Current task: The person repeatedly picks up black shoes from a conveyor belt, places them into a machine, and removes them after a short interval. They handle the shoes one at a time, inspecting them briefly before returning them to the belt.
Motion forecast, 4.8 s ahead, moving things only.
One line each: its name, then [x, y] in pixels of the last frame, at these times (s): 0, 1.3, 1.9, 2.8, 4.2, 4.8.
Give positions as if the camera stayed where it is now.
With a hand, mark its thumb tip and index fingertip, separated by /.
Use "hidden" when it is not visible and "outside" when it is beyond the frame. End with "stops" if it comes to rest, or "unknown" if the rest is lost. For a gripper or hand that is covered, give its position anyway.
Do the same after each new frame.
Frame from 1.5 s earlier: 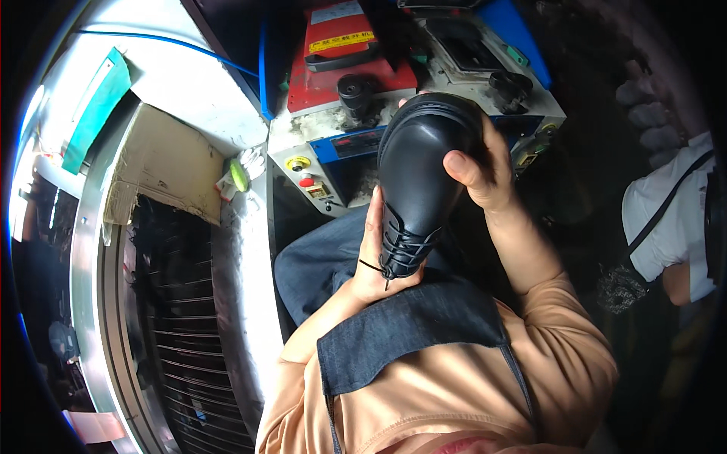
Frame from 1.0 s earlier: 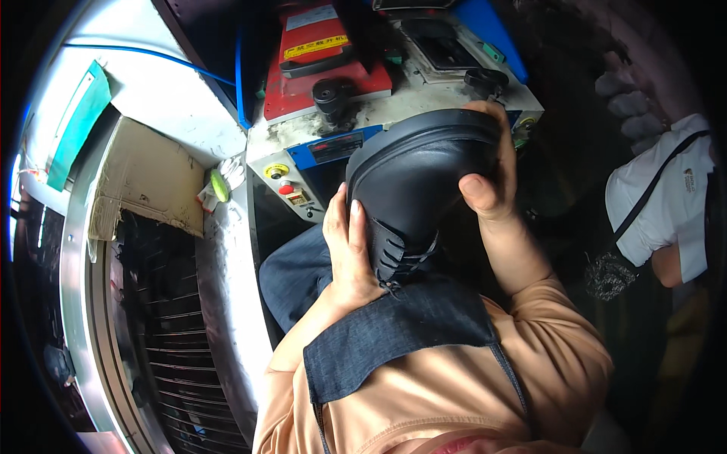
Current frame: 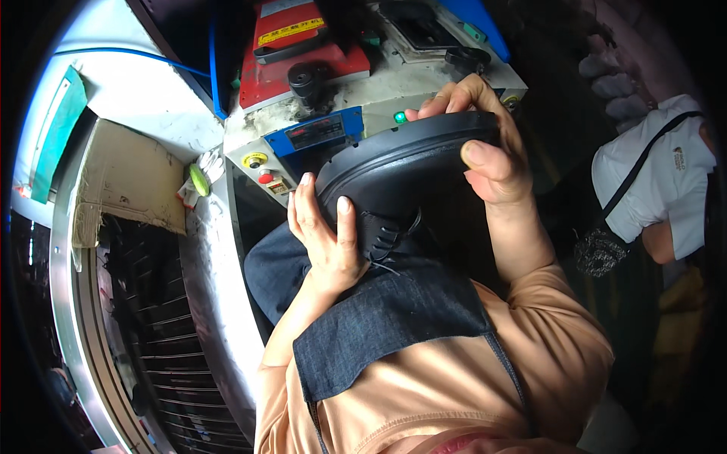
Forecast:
black lace-up shoe: [403, 176] [384, 203] [380, 201] [286, 185] hidden hidden
left hand: [360, 220]/[343, 193] [387, 204]/[359, 163] [381, 205]/[354, 167] [240, 201]/[227, 199] [205, 395]/[199, 394] [239, 299]/[239, 307]
right hand: [467, 151]/[447, 106] [365, 181]/[358, 133] [359, 182]/[354, 131] [332, 168]/[320, 172] [324, 200]/[323, 197] [344, 192]/[349, 189]

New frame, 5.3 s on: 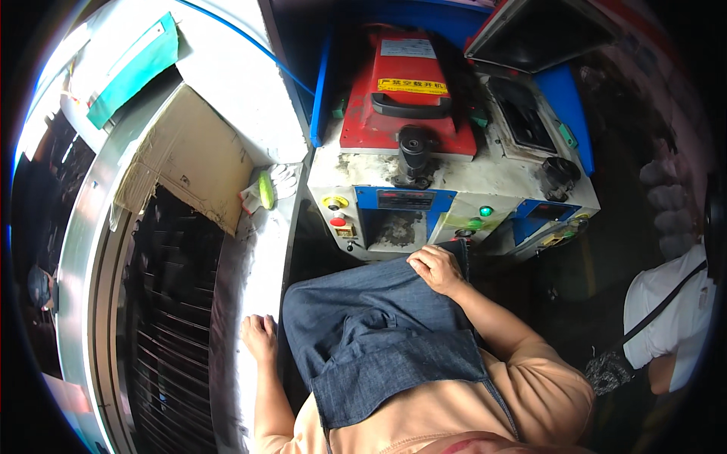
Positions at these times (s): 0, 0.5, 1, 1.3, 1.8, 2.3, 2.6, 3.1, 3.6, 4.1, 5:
black lace-up shoe: hidden hidden hidden hidden [159, 347] [160, 348] [161, 348] [323, 324] [384, 299] [447, 300] [508, 233]
left hand: [267, 317]/[262, 323] [273, 314]/[269, 322] [273, 309]/[271, 317] [274, 310]/[271, 318] [169, 347]/[160, 365] [148, 338]/[148, 351] [171, 349]/[160, 357] [303, 355]/[340, 304] [339, 301]/[320, 248] [452, 314]/[413, 249] [442, 173]/[425, 145]
right hand: [412, 262]/[415, 261] [417, 256]/[416, 256] [412, 251]/[411, 252] [413, 251]/[412, 252] [417, 249]/[417, 250] [413, 257]/[415, 257] [382, 259]/[377, 263] [388, 260]/[349, 281] [486, 286]/[450, 281] [469, 292]/[435, 299] [553, 284]/[520, 258]

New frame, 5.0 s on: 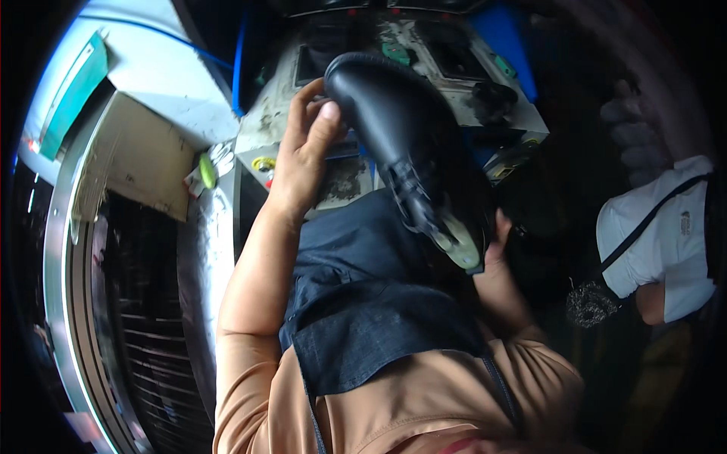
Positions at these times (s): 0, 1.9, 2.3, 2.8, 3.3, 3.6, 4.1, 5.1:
black lace-up shoe: [417, 150] [442, 45] [465, 57] [465, 57] hidden hidden hidden hidden
black lace-up shoe: [333, 41] [333, 41] [333, 41] [333, 41] [333, 41] [333, 41] [328, 43] [319, 220]
left hand: [334, 104]/[324, 86] [223, 261]/[215, 265] [306, 195]/[304, 193] [414, 169]/[409, 178] [309, 197]/[308, 202] [227, 241]/[224, 247] [234, 248]/[230, 255] [292, 238]/[259, 190]
right hand: [500, 208]/[458, 185] [457, 60]/[452, 36] [518, 82]/[519, 74] [512, 167]/[513, 166] [468, 223]/[465, 222] [411, 129]/[403, 124] [319, 40]/[345, 30] [375, 210]/[339, 235]

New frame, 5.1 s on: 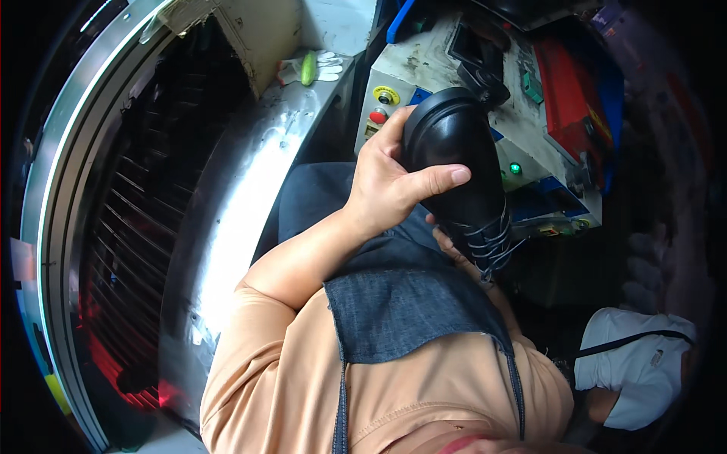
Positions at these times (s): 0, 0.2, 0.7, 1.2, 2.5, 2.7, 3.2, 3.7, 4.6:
black lace-up shoe: [463, 176] [463, 181] [444, 183] [267, 152] hidden hidden hidden hidden hidden
left hand: [470, 177]/[447, 116] [470, 180]/[448, 123] [398, 119]/[400, 139] [273, 183]/[266, 155] [211, 209]/[207, 196] [257, 193]/[258, 181] [261, 191]/[260, 184] stops
right hand: [479, 197]/[440, 199] [476, 200]/[440, 209] [456, 205]/[423, 224] [333, 169]/[312, 153] [336, 327]/[277, 309] [444, 360]/[386, 371] [520, 205]/[523, 192] [438, 194]/[439, 191] [443, 192]/[441, 190]

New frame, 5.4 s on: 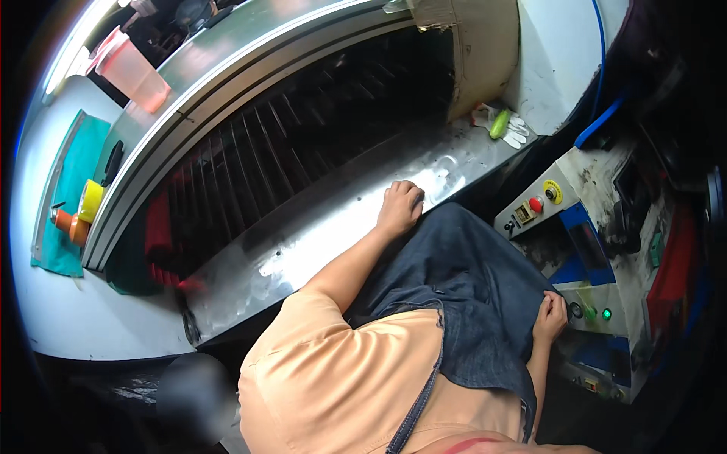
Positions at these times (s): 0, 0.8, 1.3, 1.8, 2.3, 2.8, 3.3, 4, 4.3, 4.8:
black lace-up shoe: hidden hidden hidden hidden hidden [244, 144] [304, 171] [514, 275] [561, 306] [574, 331]
right hand: [548, 297]/[547, 293] [550, 297]/[548, 293] [549, 297]/[548, 293] [549, 297]/[548, 293] [551, 297]/[550, 293] [552, 294]/[551, 291] [547, 291]/[546, 290] [577, 271]/[530, 249] [585, 370]/[581, 323] [587, 386]/[590, 347]

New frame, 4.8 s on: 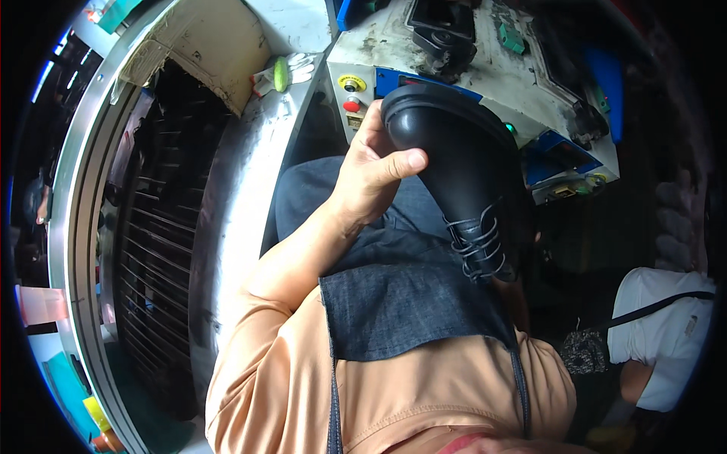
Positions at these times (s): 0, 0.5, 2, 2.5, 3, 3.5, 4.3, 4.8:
black lace-up shoe: hidden [564, 57] [564, 57] [564, 57] [564, 57] [564, 57] [562, 51] [574, 90]
black lace-up shoe: [463, 176] [459, 153] outside outside [449, 3] [449, 3] hidden hidden
left hand: [429, 158]/[413, 100] [411, 97]/[403, 61] [278, 155]/[270, 147] [279, 154]/[270, 146] [298, 133]/[299, 134] [356, 114]/[353, 119] [276, 150]/[271, 155] [307, 120]/[311, 122]
right hand: [549, 203]/[517, 169] [542, 207]/[502, 166] [437, 10]/outside [435, 10]/outside [513, 112]/[510, 112] [485, 149]/[485, 151] [567, 64]/[583, 56] [614, 158]/[596, 132]

